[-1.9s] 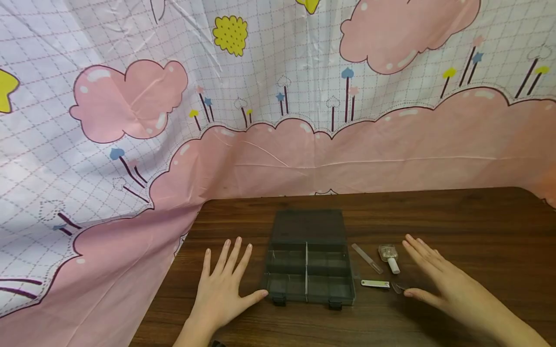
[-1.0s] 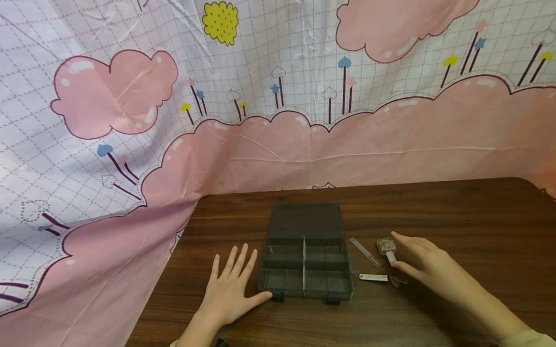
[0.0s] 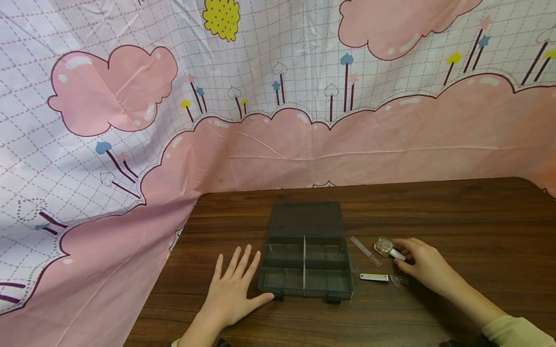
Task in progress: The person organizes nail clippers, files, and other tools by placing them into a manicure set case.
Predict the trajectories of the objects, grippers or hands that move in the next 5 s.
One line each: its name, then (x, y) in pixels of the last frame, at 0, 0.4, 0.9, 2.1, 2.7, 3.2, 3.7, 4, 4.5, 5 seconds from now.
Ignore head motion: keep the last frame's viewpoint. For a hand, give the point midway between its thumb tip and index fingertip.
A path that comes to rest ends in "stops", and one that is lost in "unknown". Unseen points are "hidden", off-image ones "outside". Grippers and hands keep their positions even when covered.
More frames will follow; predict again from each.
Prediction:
glitter nail polish bottle with white cap: (387, 249) (386, 249) (387, 250) (348, 255) (322, 272) (319, 279) stops
right hand: (395, 249) (394, 247) (394, 247) (356, 255) (330, 266) (326, 271) (327, 275) (328, 276) (337, 261) (385, 261)

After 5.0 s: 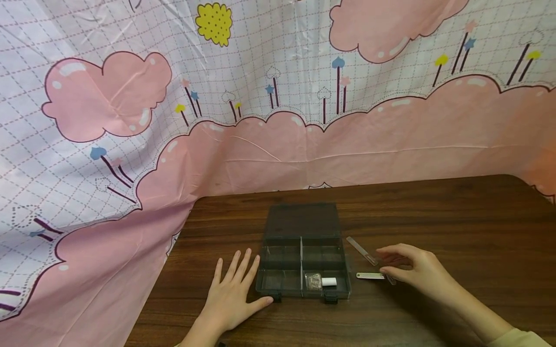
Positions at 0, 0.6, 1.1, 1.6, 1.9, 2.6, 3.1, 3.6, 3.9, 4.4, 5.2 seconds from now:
silver nail clipper: (370, 276) (370, 276) (370, 276) (370, 276) (370, 274) (368, 257) (338, 249) (318, 251) (315, 253) (315, 256) (316, 258)
right hand: (379, 260) (379, 271) (377, 273) (377, 274) (377, 273) (377, 256) (347, 249) (327, 248) (324, 250) stops

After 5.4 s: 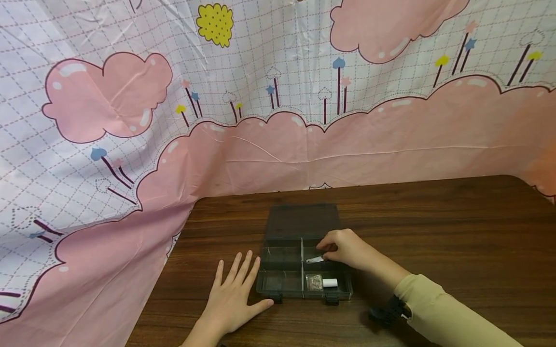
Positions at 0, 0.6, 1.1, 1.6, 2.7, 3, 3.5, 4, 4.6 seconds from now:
clear artificial nail tip: (399, 279) (399, 279) (399, 279) (399, 279) (394, 274) (391, 269) (372, 261) (331, 263) (287, 276)
right hand: (323, 251) (350, 245) (389, 263) (397, 273) (397, 271) (395, 268) (375, 257) (336, 260) (292, 272)

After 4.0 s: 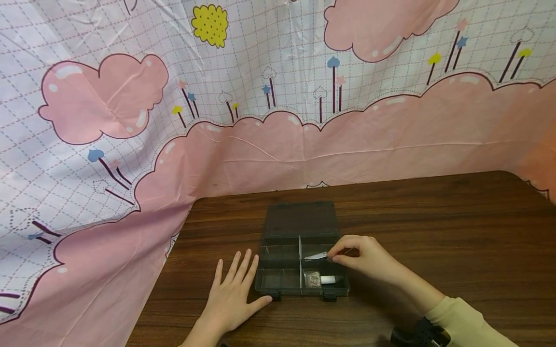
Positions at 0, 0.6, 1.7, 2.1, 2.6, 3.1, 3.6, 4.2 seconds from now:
clear artificial nail tip: (328, 259) (285, 273) (269, 282) hidden hidden hidden hidden hidden
right hand: (333, 257) (290, 269) (273, 279) (272, 277) (279, 266) (318, 256) (363, 261) (385, 268)

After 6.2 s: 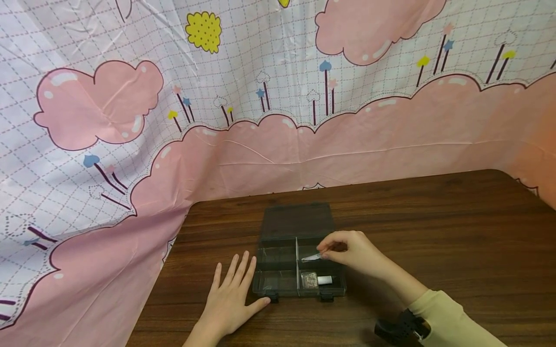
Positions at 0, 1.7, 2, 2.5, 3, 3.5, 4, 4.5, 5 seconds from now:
clear artificial nail tip: (319, 255) (266, 281) hidden hidden hidden hidden hidden hidden hidden
right hand: (323, 252) (271, 277) (271, 271) (311, 243) (354, 242) (364, 250) stops

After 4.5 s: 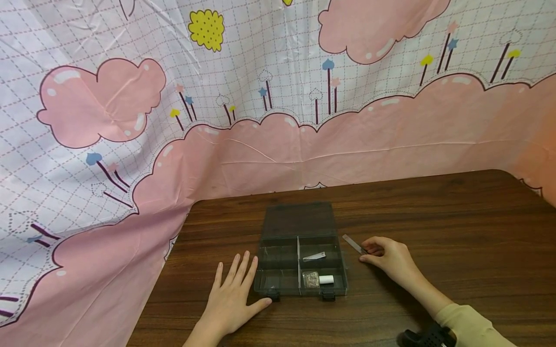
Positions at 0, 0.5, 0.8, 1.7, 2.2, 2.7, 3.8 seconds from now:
translucent glass nail file: (357, 247) (356, 247) (356, 248) (361, 240) (319, 235) (280, 252) hidden
right hand: (363, 250) (364, 249) (365, 250) (371, 242) (332, 237) (293, 251) unknown

